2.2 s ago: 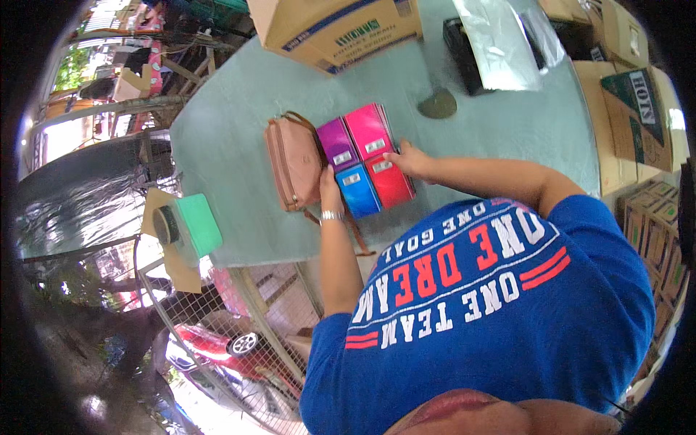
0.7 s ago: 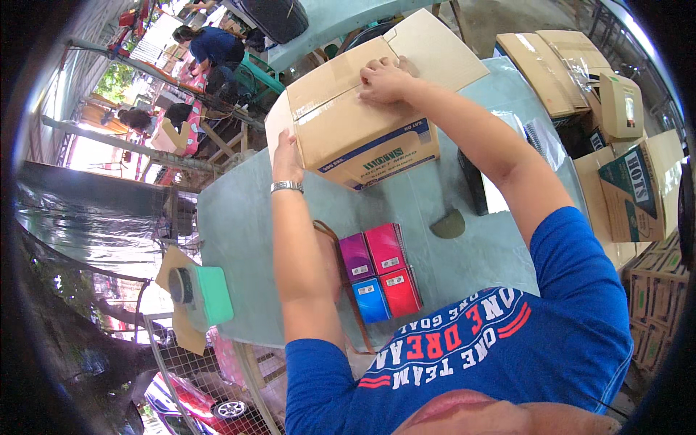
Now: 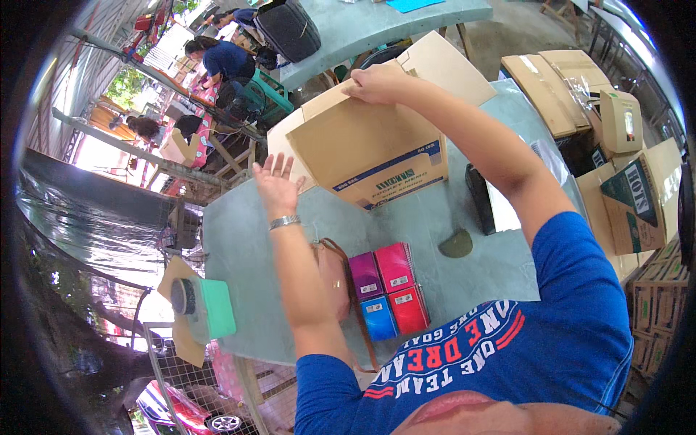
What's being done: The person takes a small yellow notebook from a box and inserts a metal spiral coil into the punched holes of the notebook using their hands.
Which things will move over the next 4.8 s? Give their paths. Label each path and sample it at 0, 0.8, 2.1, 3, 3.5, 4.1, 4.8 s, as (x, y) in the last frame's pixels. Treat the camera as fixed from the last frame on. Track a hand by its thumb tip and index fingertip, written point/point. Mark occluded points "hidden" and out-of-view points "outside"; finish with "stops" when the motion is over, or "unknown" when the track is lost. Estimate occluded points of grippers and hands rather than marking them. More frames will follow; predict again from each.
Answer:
cardboard box of notebooks: (368, 136) (375, 135) (372, 154) stops
small yellow notebook: hidden (373, 113) (427, 217) (488, 335) (420, 315) (417, 322) (413, 320)
left hand: (255, 163)/(275, 154) (317, 88)/(304, 75) (393, 217)/(392, 195) (482, 327)/(481, 316) (408, 320)/(406, 312) (410, 320)/(408, 316) (405, 325)/(400, 319)
right hand: (351, 101)/(362, 89) (416, 159)/(417, 144) (460, 201)/(458, 173) (490, 322)/(487, 310) (421, 315)/(414, 305) (442, 282)/(426, 268) (534, 158)/(534, 152)

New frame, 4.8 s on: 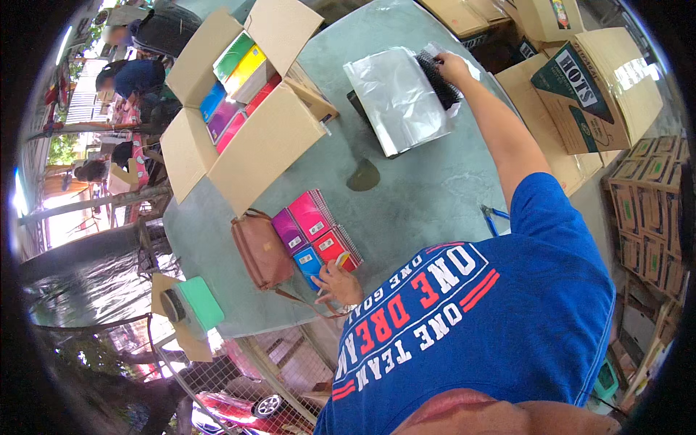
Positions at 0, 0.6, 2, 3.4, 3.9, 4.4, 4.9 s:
small yellow notebook: (341, 261) (370, 253) (412, 274) (405, 271) stops
metal spiral coil: hidden (416, 118) (414, 244) (409, 254) (400, 249) (398, 250) (402, 238)
left hand: (338, 268)/(332, 263) (361, 253)/(355, 248) (408, 263)/(403, 250) (397, 256)/(390, 250) (396, 258)/(390, 253) stops
right hand: (438, 64)/(437, 58) (418, 124)/(409, 119) (421, 258)/(414, 244) (411, 259)/(400, 251) (405, 252)/(400, 243) (412, 249)/(402, 240) (412, 236)/(402, 229)

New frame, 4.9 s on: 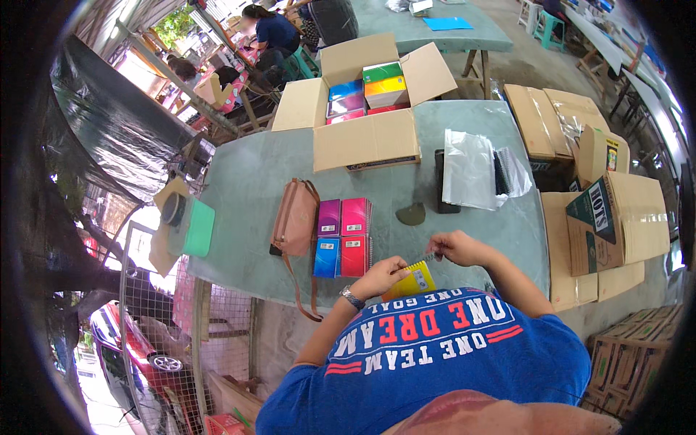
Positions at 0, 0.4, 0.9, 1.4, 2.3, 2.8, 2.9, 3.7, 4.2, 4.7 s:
small yellow notebook: (411, 282) (416, 279) (417, 278) (418, 276) (423, 281) (426, 278) (428, 278) (425, 276) (421, 281) (420, 283)
right hand: (435, 260)/(430, 252) (437, 254)/(434, 250) (449, 248)/(453, 244) (451, 236)/(452, 238) (455, 241)/(454, 245) (457, 241)/(457, 244) (455, 242)/(456, 245) (460, 252)/(457, 248) (450, 249)/(451, 256) (450, 254)/(446, 259)

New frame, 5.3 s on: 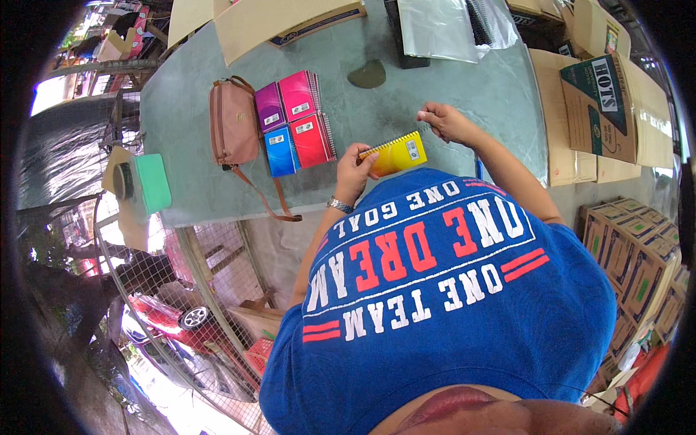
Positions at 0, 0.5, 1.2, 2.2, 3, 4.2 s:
small yellow notebook: (396, 154) (393, 155) (392, 155) (372, 130) (375, 122) (374, 111)
metal spiral coil: (395, 138) (390, 140) (392, 143) (370, 124) (383, 118) (390, 114)
blue-handled pliers: (478, 167) (478, 167) (478, 167) (378, 140) (432, 132) (403, 131)
left hand: (374, 151)/(373, 153) (373, 156)/(372, 155) (373, 154)/(374, 153) (359, 142)/(358, 132) (379, 109)/(382, 96) (376, 143)/(382, 146)
right hand: (420, 119)/(422, 125) (417, 125)/(417, 126) (459, 134)/(471, 118) (379, 154)/(368, 135) (420, 136)/(409, 128) (401, 135)/(402, 128)

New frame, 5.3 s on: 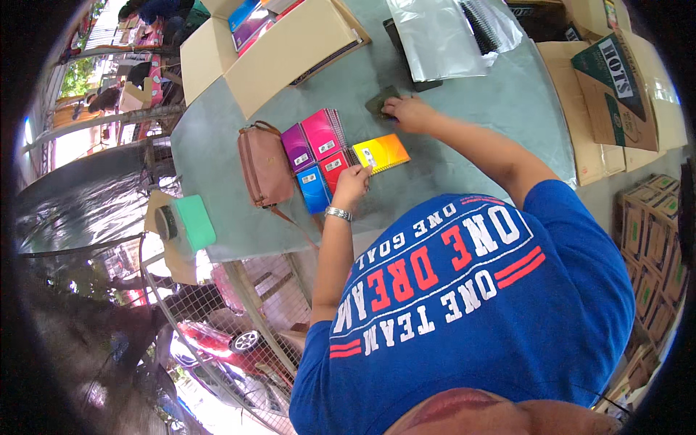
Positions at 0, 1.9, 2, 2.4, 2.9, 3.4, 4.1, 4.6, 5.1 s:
small yellow notebook: (381, 153) (362, 132) (364, 131) (344, 126) (356, 134) (354, 133) stops
small yellow notebook: hidden hidden hidden outside outside outside outside outside (287, 85)
metal spiral coil: (386, 167) (374, 125) (376, 125) (362, 132) (343, 141) (341, 139) stops
blue-handled pliers: hidden (411, 132) (428, 134) (466, 128) (490, 141) stops
left hand: (371, 167)/(370, 179) (394, 151)/(378, 147) (393, 149)/(377, 146) (368, 136)/(359, 139) (386, 139)/(388, 144) (388, 149)/(362, 136) (307, 15)/(305, 14) (255, 3)/outside (272, 90)/(276, 76)
right hand: (396, 119)/(387, 109) (429, 145)/(416, 126) (444, 150)/(434, 131) (472, 145)/(469, 126) (432, 148)/(432, 133) (440, 120)/(435, 111) (483, 120)/(479, 108) (481, 39)/(485, 32) (490, 30)/(491, 27)

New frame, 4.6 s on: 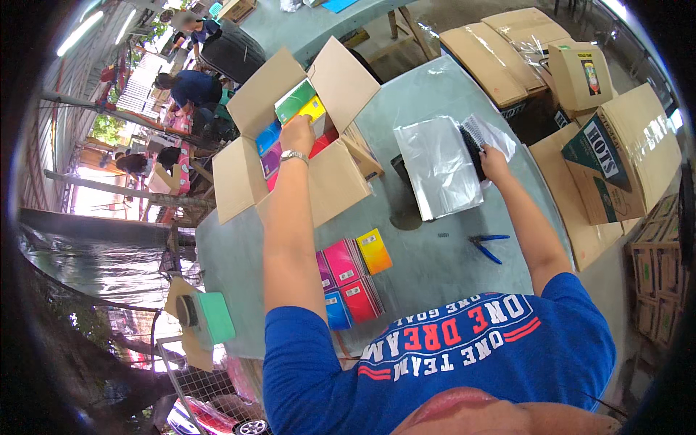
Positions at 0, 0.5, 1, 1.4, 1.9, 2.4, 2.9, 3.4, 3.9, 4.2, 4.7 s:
small yellow notebook: (311, 110) (340, 205) (437, 289) (433, 289) (436, 289) (438, 289) (439, 290) (437, 290) stops
metal spiral coil: hidden (480, 141) (444, 242) (440, 261) (443, 262) (443, 264) (438, 264) (434, 268) (445, 261) (447, 256) (445, 253)
left hand: (307, 126)/(308, 122) (329, 208)/(332, 197) (429, 281)/(427, 278) (425, 280)/(422, 279) (428, 277)/(426, 275) (434, 276)/(429, 267) (431, 276)/(427, 272) (429, 273)/(425, 273) (422, 273)/(419, 276) (422, 275)/(420, 280) (423, 280)/(419, 276)
right hand: (480, 152)/(482, 145) (486, 142)/(486, 138) (449, 243)/(441, 240) (440, 269)/(433, 264) (443, 270)/(436, 267) (446, 271)/(440, 262) (443, 268)/(438, 261) (446, 268)/(439, 261) (453, 257)/(448, 250) (466, 246)/(458, 240) (453, 235)/(457, 235)

